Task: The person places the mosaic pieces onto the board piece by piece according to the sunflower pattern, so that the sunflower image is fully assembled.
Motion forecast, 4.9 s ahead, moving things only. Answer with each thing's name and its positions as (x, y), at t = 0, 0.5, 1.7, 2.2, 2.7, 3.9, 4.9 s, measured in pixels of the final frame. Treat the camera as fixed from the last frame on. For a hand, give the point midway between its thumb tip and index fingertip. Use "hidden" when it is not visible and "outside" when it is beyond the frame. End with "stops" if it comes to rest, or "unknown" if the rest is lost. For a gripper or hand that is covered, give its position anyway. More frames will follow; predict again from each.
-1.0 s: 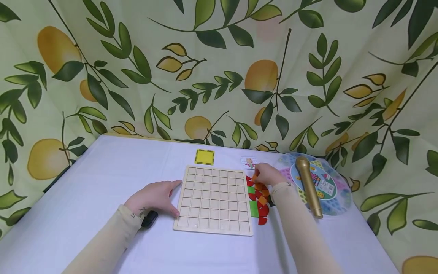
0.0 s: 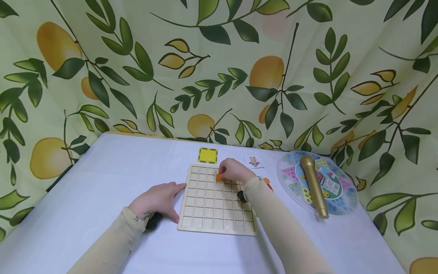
red triangle tile: hidden hidden hidden (252, 173) (244, 169) (209, 176) (211, 178)
right hand: (222, 178) (220, 179) (252, 177) (253, 178) (246, 169) (210, 176) (214, 175)

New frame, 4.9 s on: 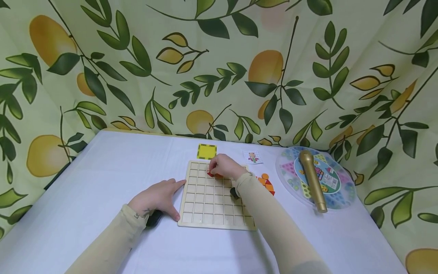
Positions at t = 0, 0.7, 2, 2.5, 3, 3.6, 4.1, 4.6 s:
red triangle tile: hidden hidden (243, 161) (227, 173) stops
right hand: (213, 172) (271, 179) (244, 164) (230, 172) (228, 175) (251, 165) (266, 176) (268, 179)

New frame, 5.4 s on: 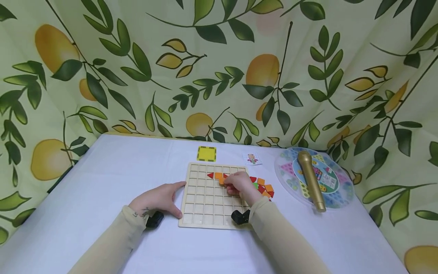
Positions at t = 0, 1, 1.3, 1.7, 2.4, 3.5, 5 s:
orange square tile: (261, 181) (261, 181) (261, 181) (261, 181) (253, 174) (209, 183) (210, 183)
left hand: (185, 201) (184, 210) stops
right hand: (226, 182) (222, 185) (227, 181) (259, 177) (254, 175) (211, 183) (273, 192)

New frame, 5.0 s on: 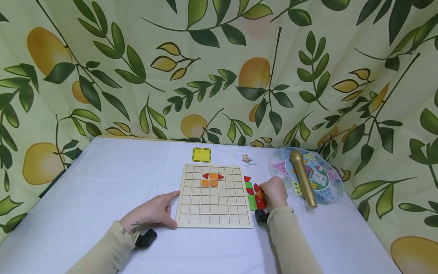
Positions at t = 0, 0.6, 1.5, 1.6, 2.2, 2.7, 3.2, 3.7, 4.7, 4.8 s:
orange square tile: (264, 188) (232, 181) (222, 183) stops
orange square tile: (261, 195) (261, 195) (261, 195) (261, 195) (261, 195) (259, 195) (249, 185) (213, 190) stops
right hand: (266, 190) (236, 179) (226, 183) (227, 182) (261, 191) (263, 197) (251, 185) (216, 189) stops

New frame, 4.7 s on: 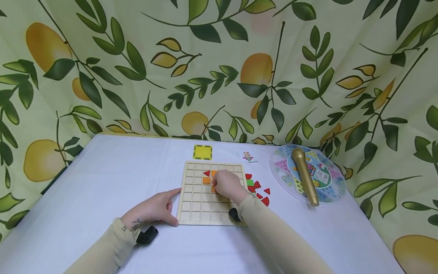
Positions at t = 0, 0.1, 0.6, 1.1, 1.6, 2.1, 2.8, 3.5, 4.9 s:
red triangle tile: (268, 191) (268, 191) (268, 191) (266, 191) (246, 180) (208, 178) (206, 186) stops
right hand: (217, 189) (219, 188) (270, 186) (271, 193) (248, 182) (208, 179) (208, 187) stops

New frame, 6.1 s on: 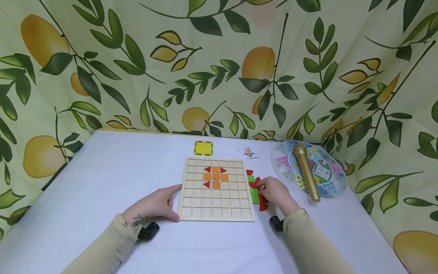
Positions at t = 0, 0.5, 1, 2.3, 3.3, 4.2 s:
red triangle tile: (260, 191) (259, 192) (233, 181) (225, 184) stops
right hand: (260, 193) (261, 193) (236, 182) (226, 185) (246, 169) (254, 179)

